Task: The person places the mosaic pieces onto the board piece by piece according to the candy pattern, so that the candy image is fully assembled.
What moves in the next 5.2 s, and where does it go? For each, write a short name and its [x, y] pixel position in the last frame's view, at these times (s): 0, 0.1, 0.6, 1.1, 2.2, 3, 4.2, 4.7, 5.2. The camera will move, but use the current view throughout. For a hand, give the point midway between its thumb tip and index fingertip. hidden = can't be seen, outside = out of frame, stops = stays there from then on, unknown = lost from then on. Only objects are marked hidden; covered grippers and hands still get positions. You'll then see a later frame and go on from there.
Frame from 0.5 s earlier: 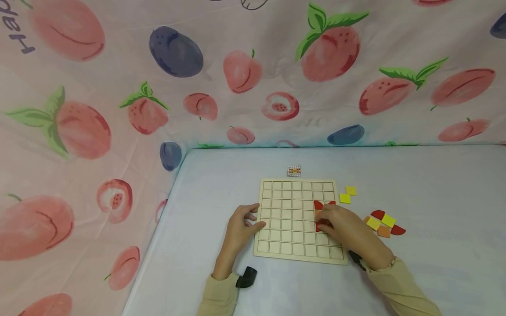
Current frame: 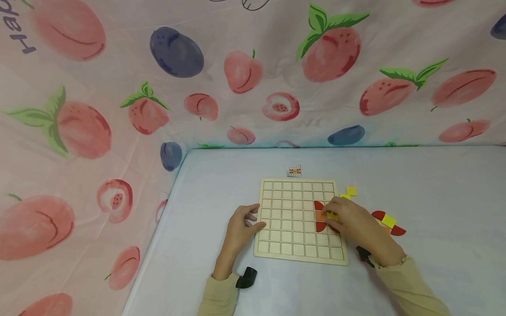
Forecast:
yellow square tile: [345, 197] [345, 197] [345, 198] [344, 199] [345, 199] [330, 199] [307, 206] stops
right hand: [325, 219] [327, 217] [337, 209] [342, 203] [343, 202] [328, 201] [305, 204] stops

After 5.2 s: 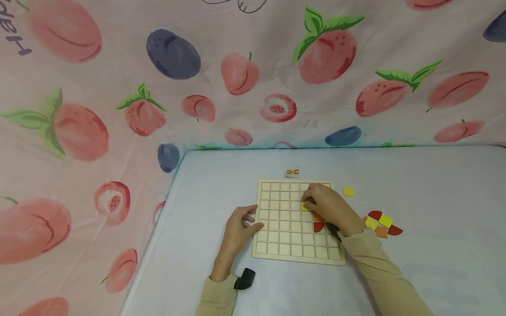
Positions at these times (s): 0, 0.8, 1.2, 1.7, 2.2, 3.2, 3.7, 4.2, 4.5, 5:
yellow square tile: [349, 191] [349, 191] [349, 191] [348, 192] [348, 192] [343, 196] [325, 210] [311, 220] [306, 225] [306, 227]
right hand: [304, 203] [325, 196] [335, 195] [342, 196] [344, 195] [339, 200] [322, 212] [309, 223] [305, 225] [306, 228]

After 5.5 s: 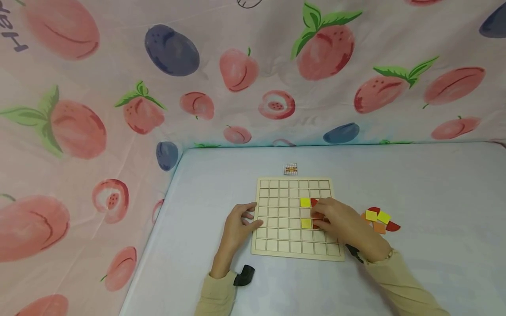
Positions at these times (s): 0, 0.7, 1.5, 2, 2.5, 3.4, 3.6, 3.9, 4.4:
orange square tile: [364, 217] [364, 218] [364, 219] [365, 218] [363, 217] [333, 212] [323, 211] [315, 211] [305, 212]
right hand: [314, 221] [342, 221] [361, 225] [364, 224] [359, 222] [328, 213] [321, 212] [312, 212] [303, 213]

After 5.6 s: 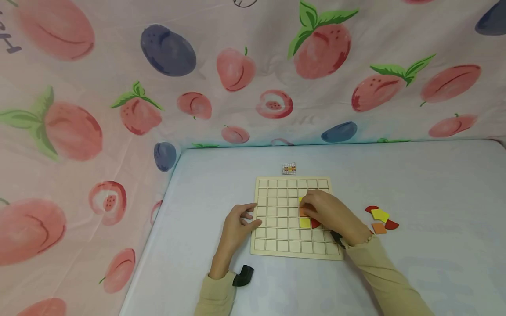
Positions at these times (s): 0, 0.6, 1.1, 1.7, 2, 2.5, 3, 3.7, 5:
orange square tile: [360, 227] [360, 227] [360, 227] [360, 227] [360, 227] [359, 226] [350, 219] [325, 211] [294, 210]
right hand: [302, 211] [319, 212] [333, 217] [349, 225] [355, 227] [357, 229] [346, 224] [322, 214] [292, 211]

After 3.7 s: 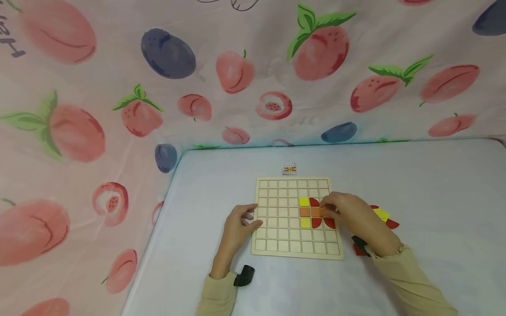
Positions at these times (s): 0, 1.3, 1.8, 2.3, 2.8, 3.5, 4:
orange square tile: [325, 212] [294, 210] stops
right hand: [322, 214] [292, 211] [292, 211] [292, 211] [305, 211] [336, 210] [356, 212]

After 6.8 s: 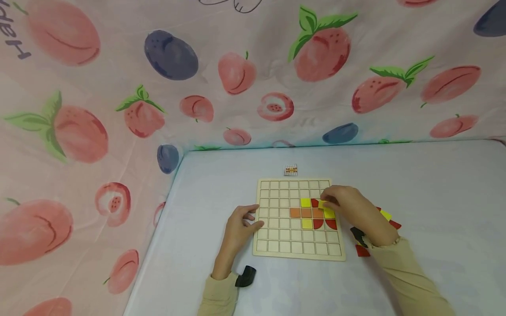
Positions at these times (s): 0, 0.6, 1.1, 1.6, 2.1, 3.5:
yellow square tile: [323, 204] [303, 201] [295, 202] stops
right hand: [323, 205] [303, 202] [294, 202] [293, 200] [295, 201] [325, 214]

